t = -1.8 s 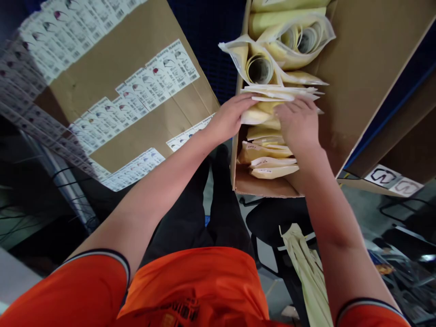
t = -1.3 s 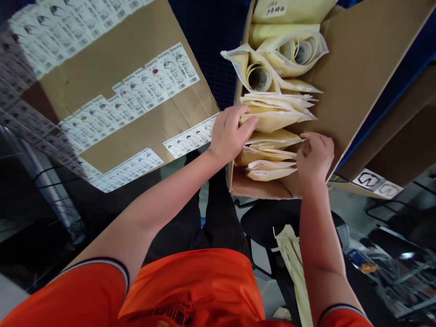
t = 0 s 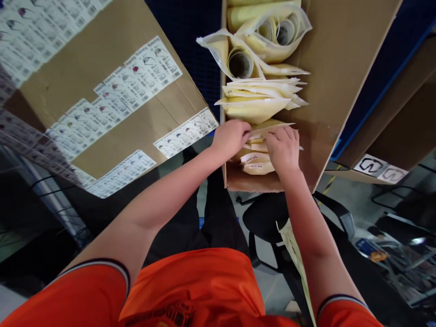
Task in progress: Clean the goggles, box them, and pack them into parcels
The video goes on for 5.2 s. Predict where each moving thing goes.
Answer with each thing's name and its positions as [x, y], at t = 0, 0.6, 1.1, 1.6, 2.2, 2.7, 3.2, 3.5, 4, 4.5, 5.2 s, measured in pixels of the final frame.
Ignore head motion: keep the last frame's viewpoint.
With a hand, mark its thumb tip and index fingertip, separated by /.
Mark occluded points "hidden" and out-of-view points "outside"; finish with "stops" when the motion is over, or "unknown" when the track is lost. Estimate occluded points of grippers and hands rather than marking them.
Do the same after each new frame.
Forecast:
white product label: hidden hidden hidden hidden hidden [260, 137] [257, 138] [259, 137] [262, 139] [285, 156] [277, 159]
yellow padded envelope: [264, 131] [259, 129] [260, 122] [256, 126] [256, 129] [264, 129] [267, 131] [268, 129] [270, 134] [266, 133] [259, 130]
left hand: [249, 132]/[249, 135] [246, 125]/[249, 130] [246, 135]/[246, 134] [241, 147]/[245, 138] [249, 147]/[246, 141] [261, 147]/[256, 130] [259, 146]/[258, 132] [258, 145]/[258, 129] [261, 144]/[260, 138] [247, 144]/[251, 129] [231, 142]/[237, 145]

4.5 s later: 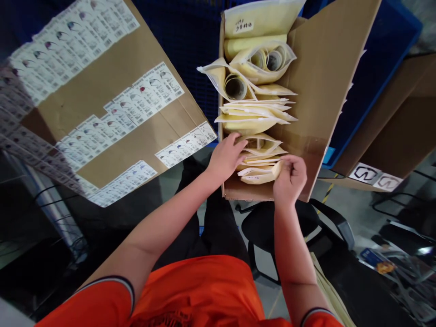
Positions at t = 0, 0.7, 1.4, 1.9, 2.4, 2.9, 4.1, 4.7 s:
white product label: [278, 168] [270, 171] [260, 176] [122, 293] hidden hidden hidden hidden
left hand: [244, 156]/[247, 143] [229, 154]/[234, 157] [217, 181]/[217, 170] [112, 282]/[107, 270] unknown
right hand: [290, 161]/[280, 156] [240, 156]/[237, 157] [253, 152]/[253, 142] [97, 265]/[110, 266] unknown

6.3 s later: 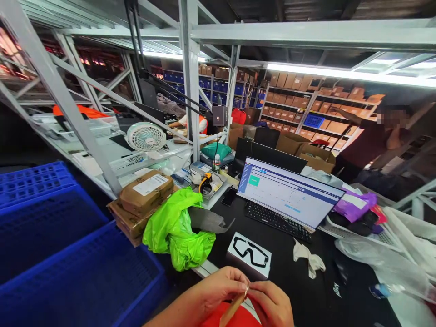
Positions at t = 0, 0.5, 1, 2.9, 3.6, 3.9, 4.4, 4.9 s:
white product label: [233, 309] [239, 282] [258, 269] [269, 253] [263, 249] [267, 248] [283, 247] [287, 246]
small yellow backing paper: hidden hidden hidden hidden hidden [247, 243] [198, 206] [196, 207]
left hand: [249, 292]/[245, 291] [250, 264]/[248, 265] [268, 249]/[262, 254] [264, 234]/[260, 241] [263, 238]/[259, 243] [241, 229]/[239, 233] [205, 214]/[203, 215] [211, 218]/[211, 212]
right hand: [251, 298]/[245, 292] [259, 275]/[255, 267] [268, 255]/[263, 247] unknown

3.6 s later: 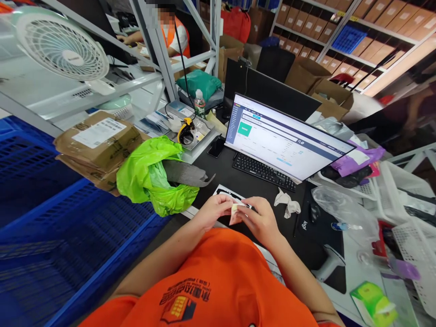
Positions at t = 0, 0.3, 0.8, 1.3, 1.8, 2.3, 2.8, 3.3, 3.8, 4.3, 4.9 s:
white goggles box: [232, 196] [232, 196] [232, 196] [232, 196] [236, 205] [243, 211] [263, 216] [269, 217] stops
white product label: [236, 213] [239, 214] [259, 212] [264, 210] [268, 206] [289, 204] [291, 213] [272, 217] [268, 214] stops
small yellow backing paper: hidden [225, 199] [174, 159] [169, 161] [173, 164] stops
left hand: [238, 203]/[234, 206] [216, 189]/[215, 192] [179, 170]/[178, 171] [186, 175]/[186, 168] [218, 212]/[236, 190] [247, 214]/[255, 209] [282, 240]/[285, 239] [254, 229]/[250, 234] [266, 229]/[259, 238] [264, 226]/[261, 236] [264, 224]/[261, 234]
right hand: [242, 213]/[238, 208] [255, 223]/[249, 224] [277, 217]/[275, 216] [280, 219]/[278, 217] [283, 218]/[283, 213] [299, 223]/[303, 215] [306, 216]/[306, 215] [275, 204]/[275, 208] [273, 203]/[272, 206] stops

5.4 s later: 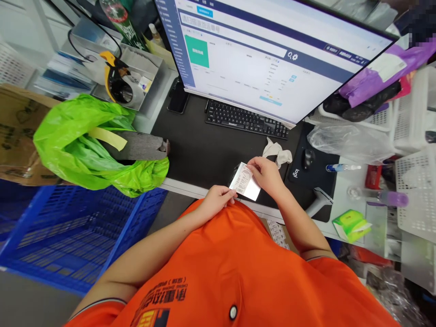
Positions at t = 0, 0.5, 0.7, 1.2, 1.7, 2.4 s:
left hand: [238, 190]/[237, 200] [238, 190]/[236, 200] [239, 189]/[235, 199] [242, 194]/[239, 164] [243, 197]/[258, 175] [220, 209]/[231, 205]
right hand: [250, 166]/[248, 169] [246, 167]/[247, 169] [243, 166]/[250, 164] [249, 160]/[248, 165] [266, 176]/[267, 167] [240, 194]/[247, 174]

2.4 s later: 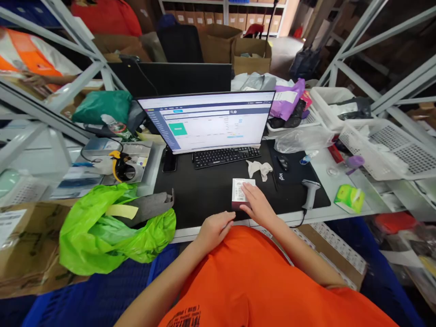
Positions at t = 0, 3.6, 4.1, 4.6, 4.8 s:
white goggles box: [243, 194] [293, 301] outside outside outside
left hand: [231, 223]/[238, 216] outside/[269, 273] outside outside outside
right hand: [242, 206]/[240, 187] outside outside outside outside

